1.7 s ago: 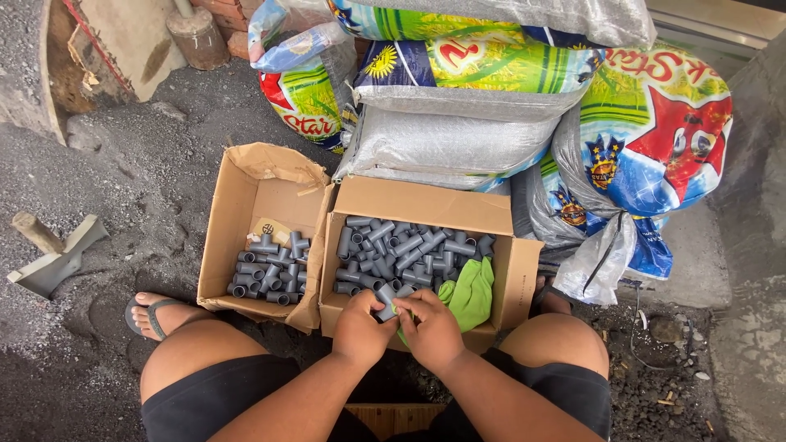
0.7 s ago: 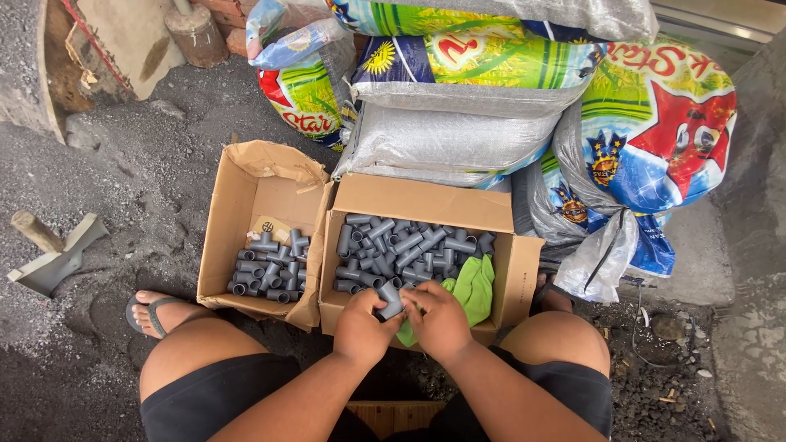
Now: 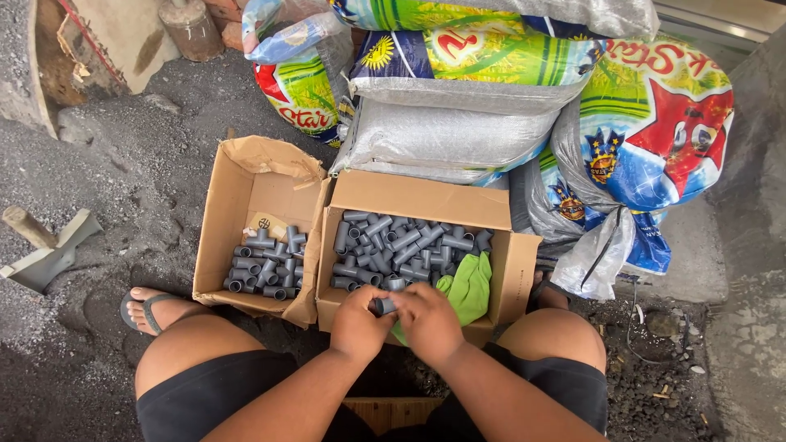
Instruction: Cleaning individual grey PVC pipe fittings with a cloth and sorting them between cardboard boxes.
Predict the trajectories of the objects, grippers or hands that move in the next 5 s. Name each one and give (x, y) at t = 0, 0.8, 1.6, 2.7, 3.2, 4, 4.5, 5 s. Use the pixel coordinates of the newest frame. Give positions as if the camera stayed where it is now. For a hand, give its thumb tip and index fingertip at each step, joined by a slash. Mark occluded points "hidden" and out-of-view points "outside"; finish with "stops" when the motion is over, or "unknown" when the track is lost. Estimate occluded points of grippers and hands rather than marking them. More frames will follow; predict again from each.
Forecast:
left hand: (393, 313)/(388, 300) (398, 317)/(390, 301) (402, 315)/(383, 305) (389, 294)/(400, 293) (390, 297)/(393, 296) (392, 301)/(392, 299) (387, 296)/(387, 291) (395, 298)/(388, 287)
right hand: (398, 302)/(391, 295) (408, 288)/(406, 284) (405, 295)/(401, 289) (405, 296)/(402, 291) (406, 294)/(405, 281) (395, 306)/(397, 283) (397, 301)/(393, 291) (406, 294)/(404, 286)

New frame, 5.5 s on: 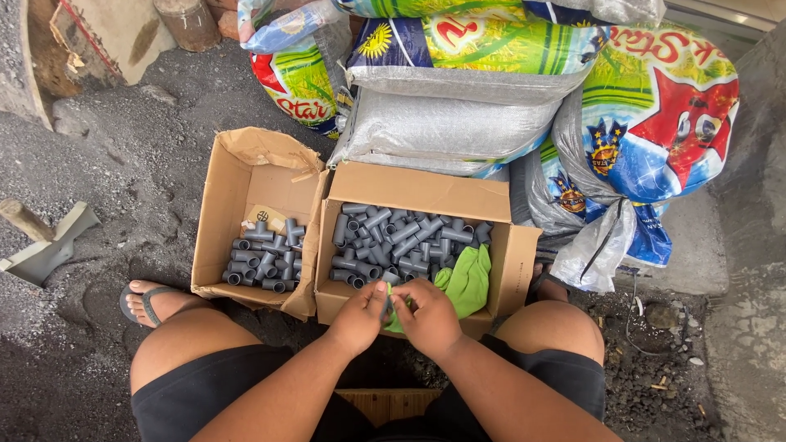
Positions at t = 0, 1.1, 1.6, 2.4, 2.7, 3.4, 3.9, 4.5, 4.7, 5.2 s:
grey PVC tee fitting: (384, 304) (384, 288) (381, 299) (371, 296) (374, 303) (384, 318) (384, 301) (384, 296) stops
left hand: (383, 285)/(388, 287) (380, 287)/(382, 282) (373, 297)/(384, 296) (364, 296)/(365, 280) (371, 317)/(376, 295) (373, 323)/(388, 314) (393, 312)/(388, 283) (390, 306)/(381, 272) (388, 304)/(387, 279) (383, 308)/(385, 286)

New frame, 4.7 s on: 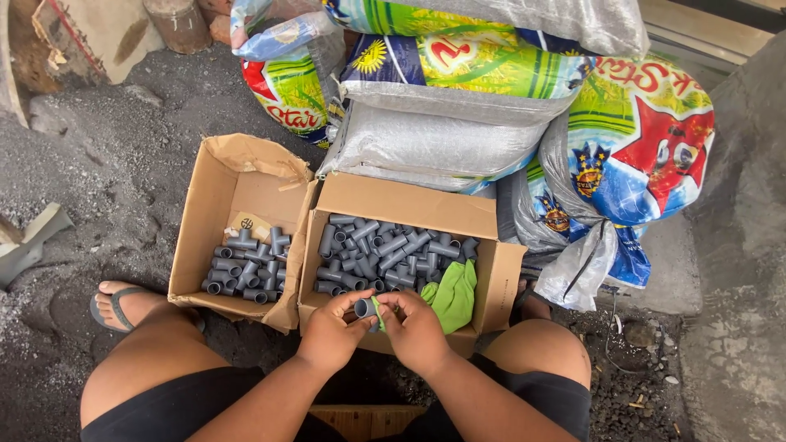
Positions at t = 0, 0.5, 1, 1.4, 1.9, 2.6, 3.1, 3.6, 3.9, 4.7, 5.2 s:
grey PVC tee fitting: (366, 308) (365, 310) (366, 309) (360, 306) (360, 311) (359, 329) (354, 332) (359, 330) (338, 302) (256, 281) hidden
lime green cloth: (450, 297) (448, 298) (450, 297) (449, 298) (447, 299) (446, 298) (446, 297) (445, 299) (411, 306) (447, 285) (468, 259)
left hand: (374, 318)/(374, 291) (368, 321)/(371, 299) (369, 322)/(370, 295) (360, 305)/(349, 293) (355, 296)/(355, 303) (359, 291)/(368, 320) (360, 296)/(361, 310) (356, 298)/(355, 302) (323, 277)/(327, 289) (264, 275)/(247, 281) (378, 294)/(373, 280)
right hand: (384, 304)/(379, 299) (386, 302)/(380, 296) (386, 302)/(379, 301) (383, 307)/(379, 300) (376, 311)/(371, 304) (371, 310)/(364, 308) (371, 320)/(365, 319) (374, 316)/(366, 313) (400, 291)/(392, 286) (486, 243)/(484, 239) (520, 224)/(520, 215)

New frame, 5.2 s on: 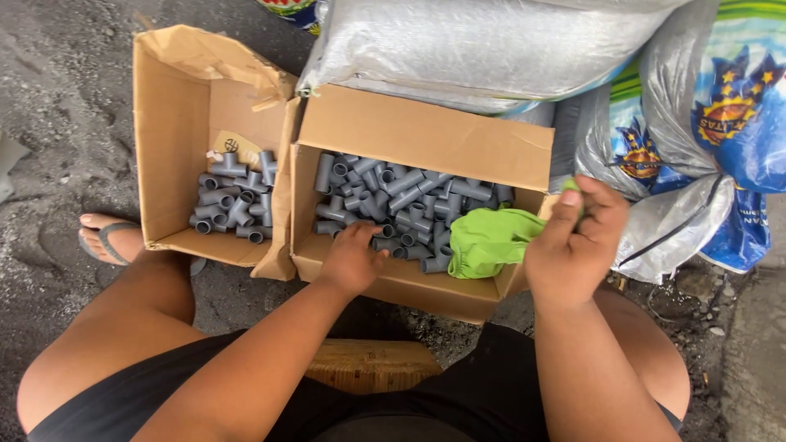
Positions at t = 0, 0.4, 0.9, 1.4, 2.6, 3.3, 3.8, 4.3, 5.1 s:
grey PVC tee fitting: hidden hidden hidden (419, 226) (367, 326) (376, 320) (377, 311) (372, 303) (357, 297)
lime green cloth: (494, 242) (485, 237) (479, 239) (477, 239) (456, 287) (452, 285) (454, 293) (456, 292) (449, 288)
left hand: (382, 250)/(377, 229) (416, 211)/(407, 183) (410, 211)/(408, 188) (419, 242)/(411, 206) (367, 321)/(364, 298) (380, 316)/(376, 294) (373, 305)/(378, 274) (370, 304)/(374, 264) (354, 307)/(357, 261)
right hand: (579, 198)/(582, 183) (528, 208)/(519, 200) (507, 220)/(499, 215) (452, 241)/(444, 232) (380, 323)/(380, 307) (390, 318)/(391, 297) (392, 316)/(387, 300) (379, 313)/(376, 298) (365, 310)/(358, 289)

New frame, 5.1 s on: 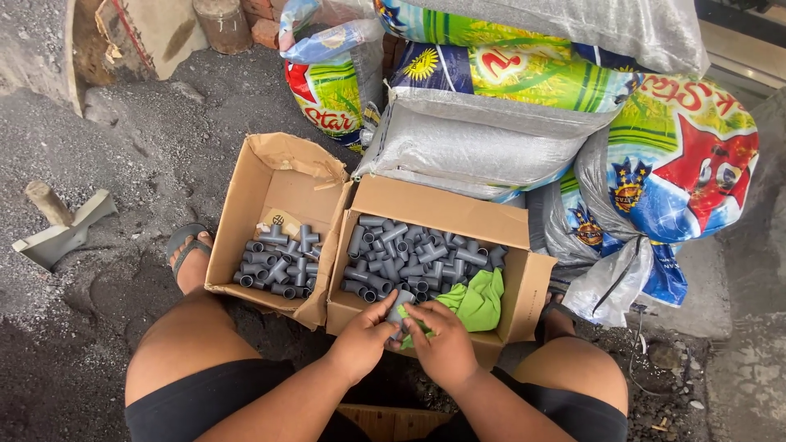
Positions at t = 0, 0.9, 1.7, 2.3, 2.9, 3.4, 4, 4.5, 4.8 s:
left hand: (396, 322)/(396, 291) (414, 333)/(408, 295) (411, 341)/(410, 292) (415, 340)/(409, 291) (414, 333)/(406, 316) (408, 334)/(403, 312) stops
right hand: (406, 323)/(402, 305) (417, 327)/(407, 310) (409, 329)/(402, 318) (421, 316)/(416, 305) (418, 318)/(413, 311) (423, 313)/(419, 307) (419, 320)/(414, 311) stops

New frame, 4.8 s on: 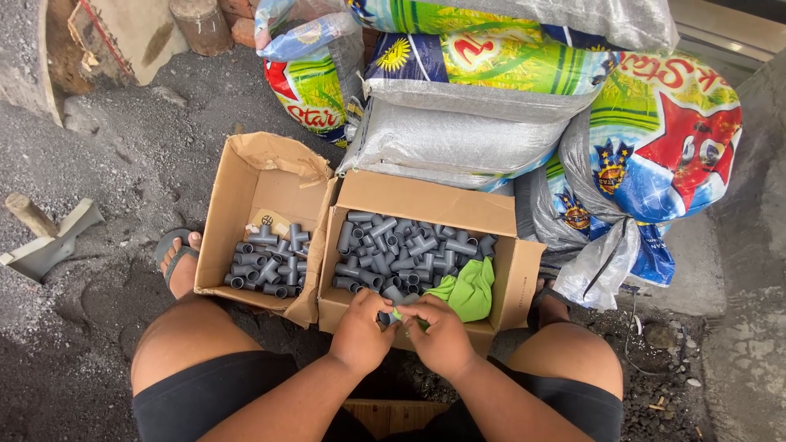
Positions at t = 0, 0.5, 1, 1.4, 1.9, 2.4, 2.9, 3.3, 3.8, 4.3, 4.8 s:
grey PVC tee fitting: (388, 313) (383, 316) (386, 308) (383, 306) (380, 307) (394, 309) (405, 314) (391, 304) (392, 314) (394, 311) (390, 306)
left hand: (396, 325)/(390, 312) (392, 326)/(383, 315) (393, 323)/(381, 310) (390, 320)/(380, 308) (388, 320)/(380, 308) (389, 328)/(391, 314) (407, 333)/(400, 309) (399, 315)/(395, 301) (401, 325)/(398, 318) (399, 321)/(392, 292) (396, 316)/(389, 289)
right hand: (409, 317)/(399, 305) (397, 314)/(393, 302) (405, 305)/(400, 296) (403, 305)/(401, 299) (398, 306)/(394, 301) (410, 301)/(406, 304) (424, 297)/(419, 303) (406, 311)/(403, 305) stops

